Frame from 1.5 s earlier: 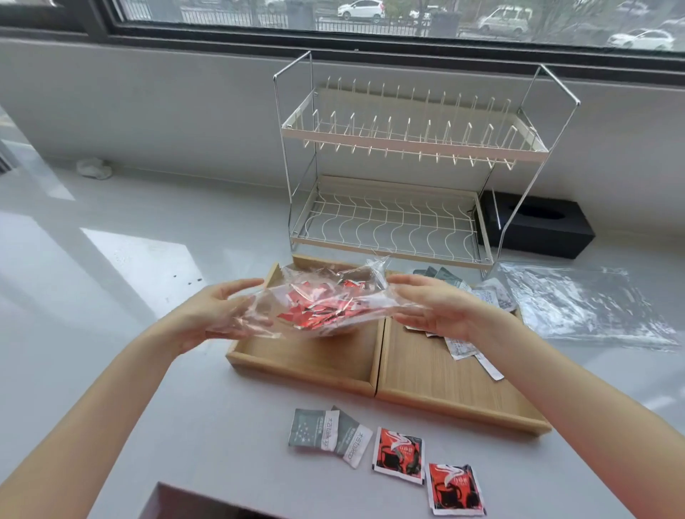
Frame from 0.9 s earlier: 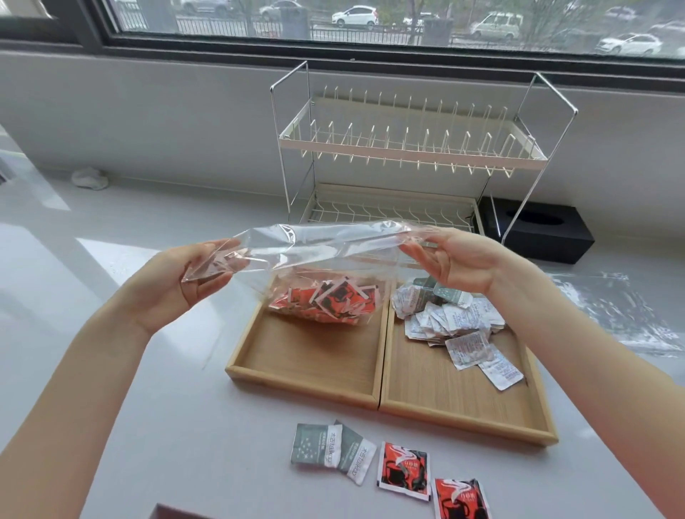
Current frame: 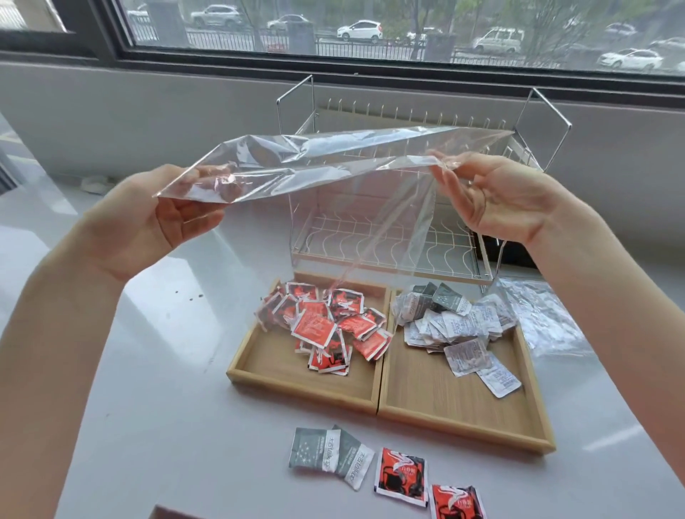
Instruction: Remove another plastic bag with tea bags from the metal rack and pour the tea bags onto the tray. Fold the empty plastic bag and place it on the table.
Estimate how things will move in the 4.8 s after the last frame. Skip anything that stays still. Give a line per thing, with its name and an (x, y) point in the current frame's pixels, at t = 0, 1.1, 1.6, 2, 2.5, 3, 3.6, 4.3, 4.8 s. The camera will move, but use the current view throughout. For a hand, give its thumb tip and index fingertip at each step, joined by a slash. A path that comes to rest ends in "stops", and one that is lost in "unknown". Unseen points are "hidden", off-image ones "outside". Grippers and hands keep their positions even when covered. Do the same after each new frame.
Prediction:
clear plastic bag: (337, 203) (383, 313) (389, 335) (386, 337) (405, 329) (524, 302) (663, 316) (573, 327) (583, 321)
left hand: (203, 170)/(232, 184) (301, 342)/(307, 323) (310, 305)/(316, 312) (312, 296)/(319, 296) (324, 280)/(320, 248) (420, 253)/(424, 255) (560, 254)/(563, 243) (526, 281)/(509, 267) (539, 281)/(523, 265)
right hand: (439, 158)/(428, 152) (469, 357)/(469, 325) (463, 313)/(462, 308) (460, 308)/(456, 307) (495, 292)/(506, 262) (628, 265)/(623, 268) outside (625, 286)/(620, 283) (642, 276)/(632, 267)

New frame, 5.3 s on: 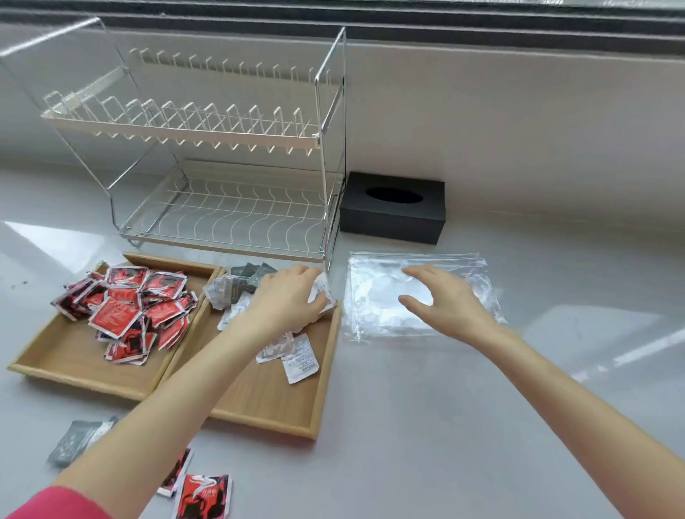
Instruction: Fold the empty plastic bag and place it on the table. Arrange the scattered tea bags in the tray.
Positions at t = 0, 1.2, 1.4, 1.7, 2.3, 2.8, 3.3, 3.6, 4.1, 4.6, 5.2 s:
red tea bag: (177, 472) (181, 466) (178, 468) (143, 406) (116, 327) (91, 353) stops
red tea bag: (203, 498) (200, 502) (199, 505) (179, 452) (143, 341) stops
gray-green tea bag: (77, 442) (77, 442) (77, 442) (77, 442) (77, 442) (77, 442) (71, 457) (105, 427) (206, 358) (216, 381) (216, 381)
gray-green tea bag: (105, 433) (105, 433) (105, 433) (105, 433) (105, 433) (105, 433) (106, 445) (126, 415) (246, 357) (264, 385) (264, 385)
pile of gray and white tea bags: (244, 294) (244, 294) (244, 294) (244, 294) (244, 294) (244, 294) (244, 294) (244, 294) (244, 294) (263, 303) (270, 327)
left hand: (321, 290)/(319, 262) (163, 465)/(182, 432) (162, 468)/(171, 445) (137, 409)/(121, 412) (85, 324)/(103, 307) (65, 400)/(81, 389) (77, 447)/(60, 447) (99, 425)/(108, 412) (198, 361)/(199, 342) (225, 326)/(235, 295) (251, 337)/(260, 295)
right hand: (398, 294)/(397, 265) (191, 475)/(200, 455) (187, 477)/(194, 465) (163, 441)/(164, 433) (134, 326)/(143, 311) (94, 421)/(112, 401) (104, 448)/(124, 431) (115, 423)/(125, 410) (240, 366)/(241, 349) (260, 332)/(274, 305) (252, 342)/(267, 299)

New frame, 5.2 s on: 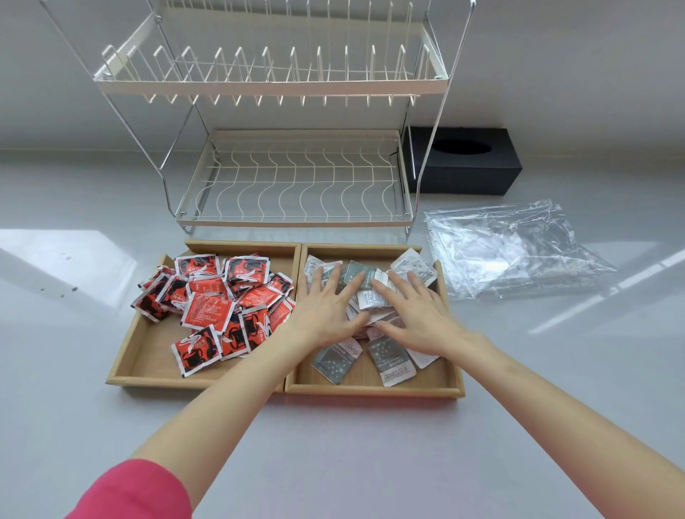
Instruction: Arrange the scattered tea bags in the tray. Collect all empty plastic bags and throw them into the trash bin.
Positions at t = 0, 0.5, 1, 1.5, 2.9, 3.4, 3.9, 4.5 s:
clear plastic bag: (505, 248) (505, 248) (505, 248) (505, 248) (504, 243) (508, 235) (517, 260) (433, 330)
clear plastic bag: (505, 253) (505, 253) (505, 253) (505, 253) (509, 252) (513, 243) (520, 267) (438, 337)
left hand: (370, 309)/(363, 265) (373, 322)/(359, 270) (344, 303)/(329, 255) (402, 274)/(389, 233) (482, 222)/(458, 214) (502, 217)/(478, 208) (491, 252)/(491, 249) (409, 334)/(415, 320)
right hand: (373, 314)/(373, 268) (369, 313)/(379, 273) (369, 318)/(377, 268) (445, 287)/(449, 239) (536, 242)/(583, 241) (539, 263)/(580, 247) (540, 285)/(558, 265) (484, 336)/(490, 324)

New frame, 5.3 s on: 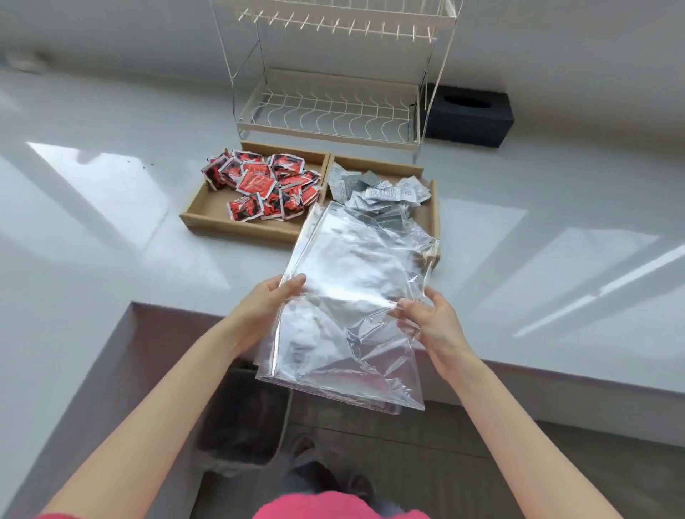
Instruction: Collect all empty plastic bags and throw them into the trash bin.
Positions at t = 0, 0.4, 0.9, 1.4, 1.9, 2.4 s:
clear plastic bag: (348, 308) (302, 388) (225, 436) (230, 477) (247, 447) (243, 435)
clear plastic bag: (351, 314) (305, 392) (222, 434) (228, 478) (247, 450) (243, 438)
left hand: (308, 278)/(319, 289) (257, 368)/(265, 368) (182, 409)/(190, 420) (194, 459)/(202, 464) (218, 445)/(215, 438) (219, 435)/(222, 436)
right hand: (397, 301)/(417, 284) (352, 373)/(352, 364) (277, 425)/(277, 414) (273, 453)/(281, 437) (274, 431)/(279, 424) (272, 414)/(276, 418)

